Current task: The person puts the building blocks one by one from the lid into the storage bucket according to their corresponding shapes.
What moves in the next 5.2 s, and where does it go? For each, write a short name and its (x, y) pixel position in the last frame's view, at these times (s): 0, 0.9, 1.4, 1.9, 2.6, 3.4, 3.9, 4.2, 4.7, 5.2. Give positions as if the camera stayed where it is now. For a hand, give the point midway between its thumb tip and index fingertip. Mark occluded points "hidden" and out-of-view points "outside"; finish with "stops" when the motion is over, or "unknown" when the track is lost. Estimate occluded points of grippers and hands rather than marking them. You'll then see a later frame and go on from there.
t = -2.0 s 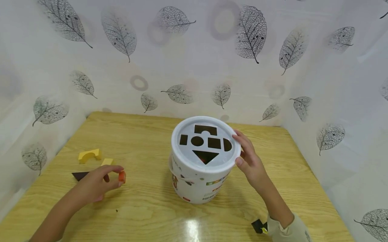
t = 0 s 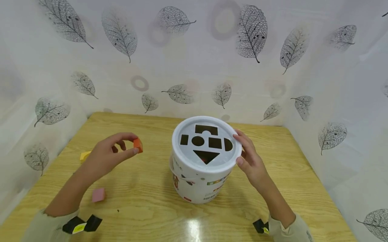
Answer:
small orange block: (138, 145) (178, 132) (183, 135) (184, 136) hidden hidden hidden hidden hidden hidden
left hand: (138, 144) (179, 132) (185, 136) (185, 137) (170, 133) (122, 146) (111, 158) (110, 161) stops

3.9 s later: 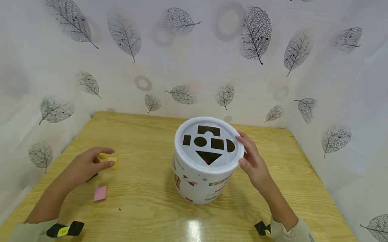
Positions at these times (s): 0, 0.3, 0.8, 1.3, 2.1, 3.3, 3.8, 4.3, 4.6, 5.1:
yellow cube block: (112, 162) (112, 162) (112, 162) (111, 163) (113, 162) (147, 137) (171, 131) (199, 131) (214, 135) (220, 139)
left hand: (114, 156) (112, 159) (113, 162) (113, 162) (115, 160) (148, 137) (171, 132) (201, 132) (215, 135) (222, 140)

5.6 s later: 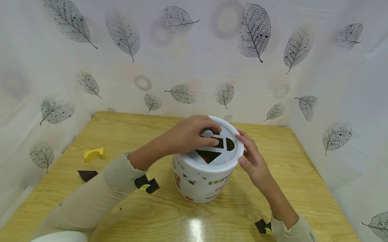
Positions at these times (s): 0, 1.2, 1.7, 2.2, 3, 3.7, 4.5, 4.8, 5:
yellow arch block: (95, 153) (95, 153) (95, 153) (95, 153) (94, 153) (95, 150) (118, 130) (132, 125) (141, 122)
left hand: (219, 137) (125, 139) (98, 146) (91, 150) (88, 154) (87, 151) (109, 133) (124, 128) (134, 124)

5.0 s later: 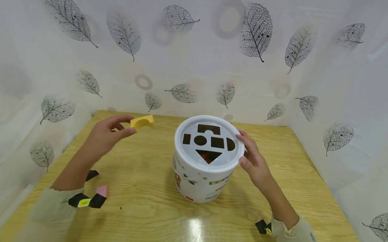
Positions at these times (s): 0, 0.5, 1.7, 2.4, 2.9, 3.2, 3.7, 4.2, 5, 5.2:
yellow arch block: (142, 122) (173, 117) (212, 125) hidden hidden hidden hidden hidden hidden hidden
left hand: (135, 124) (164, 119) (204, 125) (201, 124) (169, 124) (150, 133) (118, 154) (91, 166) (87, 174) (88, 175)

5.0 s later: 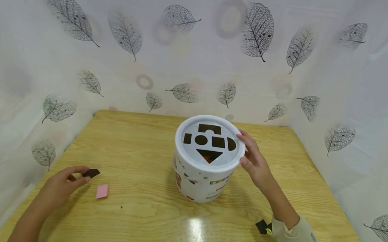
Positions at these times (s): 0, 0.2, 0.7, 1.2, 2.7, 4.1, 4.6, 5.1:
dark brown triangular block: (90, 173) (91, 173) (90, 173) (90, 173) (132, 143) (212, 149) (211, 152) hidden
left hand: (89, 173) (90, 174) (87, 172) (87, 174) (131, 144) (211, 151) (212, 154) (180, 144)

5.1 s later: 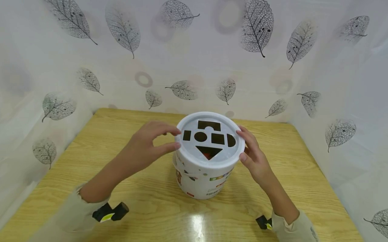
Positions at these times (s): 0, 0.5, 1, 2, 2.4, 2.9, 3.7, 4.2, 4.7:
pink block: (103, 189) (103, 189) (103, 189) (103, 188) (106, 187) (109, 182) (129, 173) (136, 171) (138, 173)
left hand: (180, 142) (133, 153) (113, 170) (107, 188) (110, 187) (113, 180) (132, 172) (137, 170) (141, 170)

